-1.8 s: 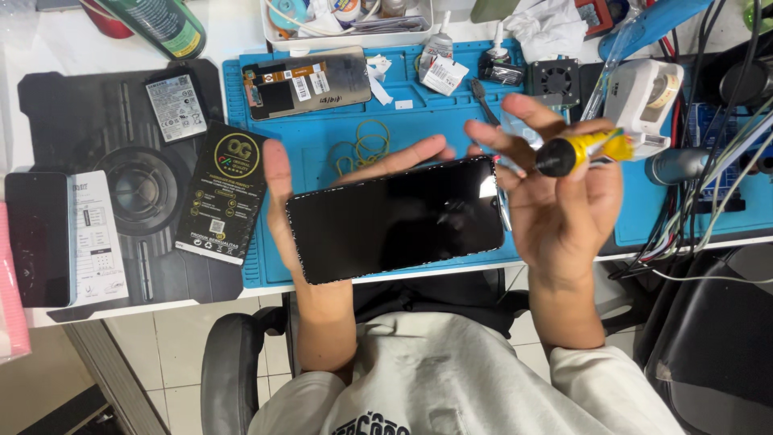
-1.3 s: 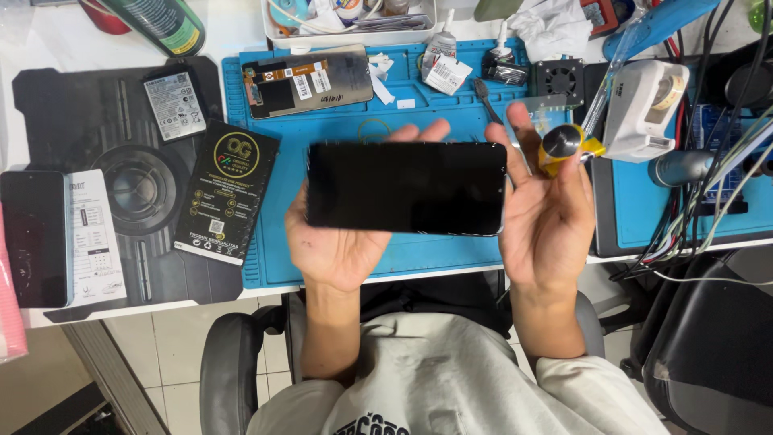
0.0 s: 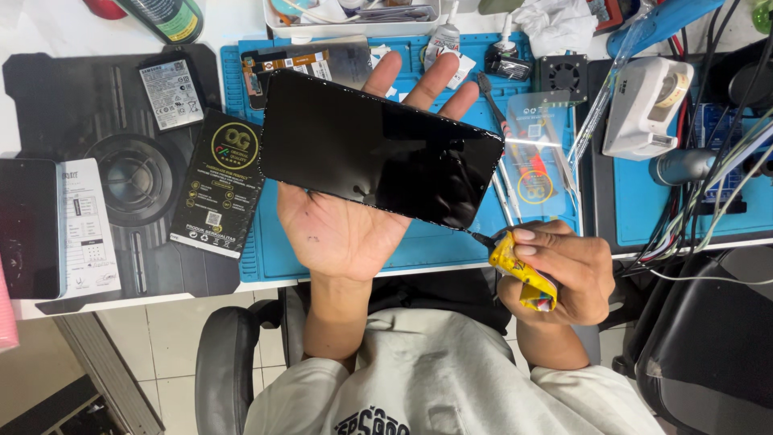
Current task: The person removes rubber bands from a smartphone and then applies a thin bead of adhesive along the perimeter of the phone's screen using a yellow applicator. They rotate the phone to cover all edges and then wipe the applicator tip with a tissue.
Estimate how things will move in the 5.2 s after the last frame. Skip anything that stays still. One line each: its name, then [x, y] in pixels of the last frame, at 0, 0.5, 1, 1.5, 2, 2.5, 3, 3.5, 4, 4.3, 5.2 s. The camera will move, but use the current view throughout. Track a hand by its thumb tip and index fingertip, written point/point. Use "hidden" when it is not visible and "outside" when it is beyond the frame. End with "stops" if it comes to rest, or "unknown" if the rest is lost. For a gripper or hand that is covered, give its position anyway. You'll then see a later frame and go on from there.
black smartphone with glued edges: [382, 150] [380, 152] [380, 152] [383, 154] [385, 157] [388, 159] [388, 159] [362, 145] [385, 196] [409, 201] [398, 224]
yellow glue tube: [519, 266] [523, 266] [525, 261] [527, 265] [530, 262] [531, 265] [532, 263] [604, 245] [575, 184] [590, 183] [630, 179]
left hand: [273, 151]/[396, 63] [277, 142]/[393, 62] [276, 143]/[397, 62] [274, 146]/[404, 64] [281, 147]/[409, 70] [286, 145]/[410, 73] [287, 143]/[412, 72] [270, 154]/[370, 74] [304, 199]/[392, 146] [341, 208]/[367, 167] [335, 230]/[331, 209]
right hand: [515, 250]/[533, 244] [516, 254]/[534, 244] [521, 248]/[541, 239] [522, 251]/[541, 241] [521, 251]/[543, 239] [525, 254]/[546, 241] [526, 251]/[545, 239] [586, 250]/[602, 227] [590, 195]/[570, 180] outside/[761, 169] [627, 185]/[623, 168]

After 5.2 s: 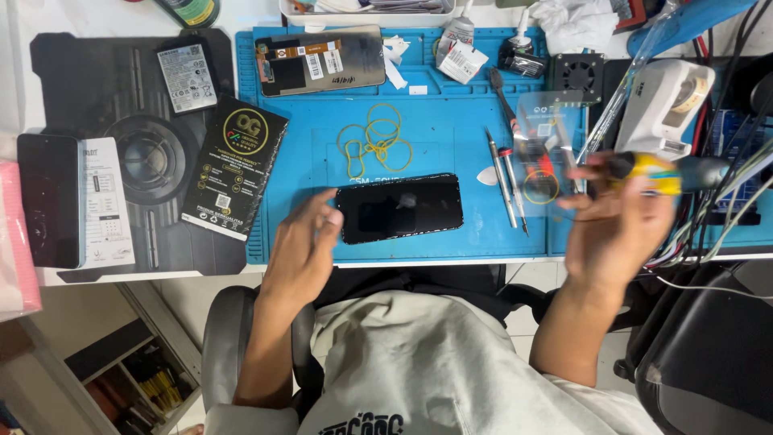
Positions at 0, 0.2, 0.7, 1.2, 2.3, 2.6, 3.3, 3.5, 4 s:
yellow glue tube: [643, 173] [576, 166] [632, 174] [624, 179] [613, 173] [594, 166] [552, 160] [549, 173] [558, 157]
black and gold OG package: [234, 168] [234, 168] [234, 168] [234, 168] [234, 168] [234, 164] [148, 156] stops
left hand: [337, 210]/[334, 191] [346, 225]/[335, 198] [324, 191]/[332, 171] [442, 136]/[459, 100] [444, 67]/[445, 18] [273, 173]/[210, 101] [276, 120]/[250, 98] [392, 60]/[393, 48] [392, 67]/[396, 58]
right hand: [639, 178]/[636, 160] [576, 170]/[570, 155] [638, 176]/[620, 161] [620, 177]/[618, 165] [614, 178]/[604, 162] [597, 166]/[583, 158] [548, 164]/[539, 150] [542, 178]/[541, 155] [544, 161]/[549, 138]

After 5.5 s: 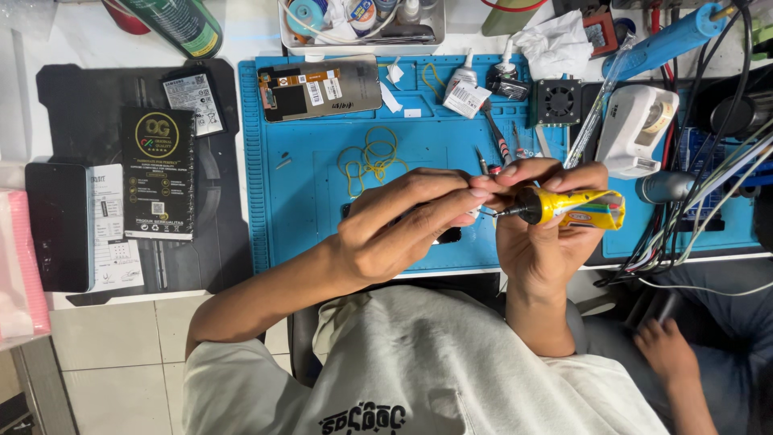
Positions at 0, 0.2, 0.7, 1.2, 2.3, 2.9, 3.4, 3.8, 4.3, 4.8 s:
yellow glue tube: [570, 208] [570, 212] [554, 231] [568, 217] [562, 224] [556, 214] [544, 195] [514, 194] [503, 179] [497, 189]
small white nozzle cap: [473, 211] [472, 210] [472, 215] [473, 219] [470, 222] [468, 204] [466, 190] [455, 178] [447, 164] [445, 173]
left hand: [467, 201]/[480, 184] [462, 201]/[475, 185] [468, 212]/[481, 190] [464, 219]/[468, 200] [463, 223]/[467, 202] [446, 208]/[465, 187] [443, 200]/[461, 178] [456, 194]/[454, 138] [450, 188]/[443, 157] [440, 174]/[442, 156]
right hand: [545, 219]/[551, 188] [542, 221]/[554, 189] [535, 226]/[552, 202] [547, 225]/[557, 195] [537, 231]/[550, 204] [533, 213]/[542, 193] [527, 194]/[527, 182] [486, 180]/[505, 168] [478, 173]/[496, 158] [474, 182]/[494, 170]

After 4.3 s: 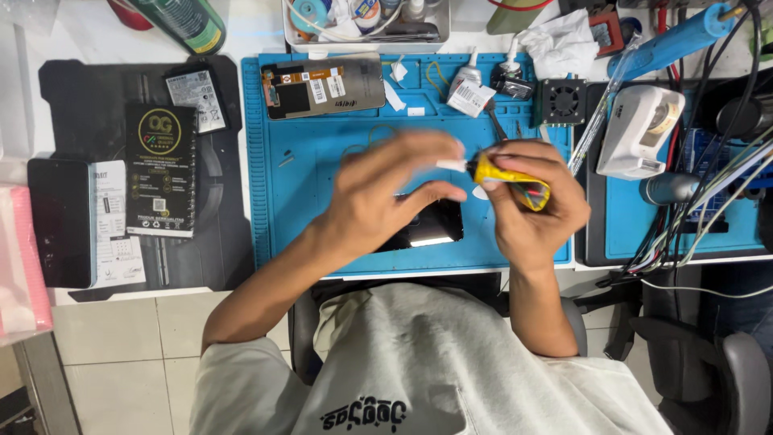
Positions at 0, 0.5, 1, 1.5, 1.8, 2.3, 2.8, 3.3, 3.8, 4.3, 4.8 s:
yellow glue tube: [507, 180] [499, 191] [502, 193] [505, 193] [518, 171] [518, 172] [504, 197] [519, 176] [494, 180] [531, 84] [476, 64]
small white nozzle cap: [451, 164] [448, 173] [459, 172] [462, 176] [473, 170] [474, 172] [466, 177] [464, 172] [460, 187] [509, 56] hidden
left hand: [453, 191]/[446, 159] [443, 175]/[445, 156] [450, 180]/[452, 163] [452, 181]/[452, 169] [464, 185]/[469, 169] [464, 184]/[471, 170] [464, 187]/[461, 170] [457, 192]/[469, 129] [452, 199]/[449, 183] [401, 211]/[390, 129] [351, 271]/[324, 174]
right hand: [482, 174]/[501, 159] [478, 183]/[498, 171] [488, 188]/[506, 174] [484, 191]/[506, 177] [491, 181]/[511, 155] [492, 181]/[511, 155] [482, 192]/[510, 180] [492, 180]/[507, 158] [478, 196]/[477, 161] [528, 85]/[543, 72] [466, 189]/[490, 118]

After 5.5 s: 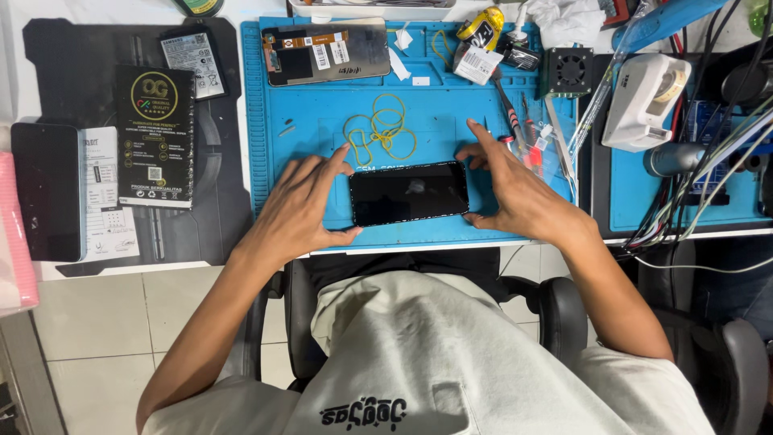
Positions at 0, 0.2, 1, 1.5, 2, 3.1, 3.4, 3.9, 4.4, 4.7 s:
black smartphone with glued edges: [408, 193] [409, 195] [412, 225] [447, 175] [487, 122] [496, 127] [495, 129] stops
left hand: [356, 236]/[341, 145] [354, 236]/[338, 145] [331, 147]/[424, 188] [404, 149]/[485, 152] [437, 134]/[472, 56] [442, 187]/[473, 92] [440, 188]/[470, 97] stops
right hand: [468, 227]/[470, 121] [468, 226]/[472, 117] [493, 247]/[516, 116] [550, 143]/outside [559, 125]/[598, 56] [477, 228]/[488, 116] [484, 236]/[482, 126] [478, 249]/[471, 143] [497, 228]/[485, 134] [505, 217]/[498, 128]

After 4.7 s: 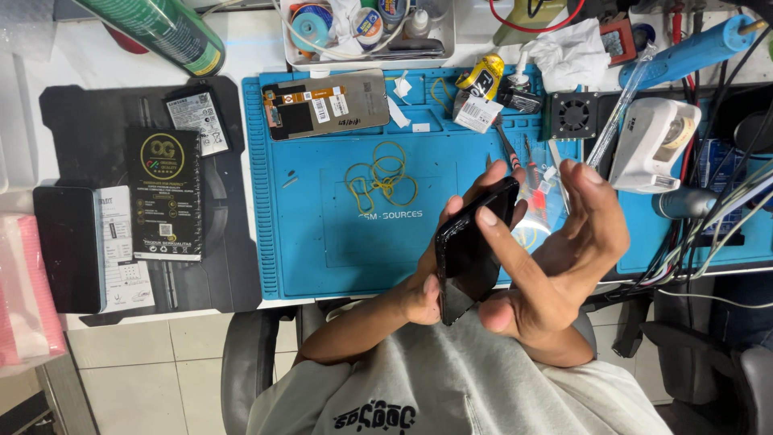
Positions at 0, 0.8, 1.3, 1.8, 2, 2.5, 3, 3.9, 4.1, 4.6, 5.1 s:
left hand: [429, 284]/[454, 197] [431, 285]/[459, 202] [434, 287]/[462, 201] [437, 285]/[465, 199] [437, 282]/[468, 195] [438, 280]/[466, 193] [439, 281]/[469, 197] [435, 280]/[465, 198] [438, 282]/[470, 196] [435, 272]/[470, 187] [436, 265]/[478, 186]
right hand: [488, 330]/[486, 220] [479, 348]/[468, 240] [486, 330]/[478, 227] [477, 351]/[465, 240] [490, 342]/[478, 232] [507, 320]/[492, 221] [479, 345]/[471, 236] [473, 343]/[470, 236] [474, 333]/[478, 225] stops

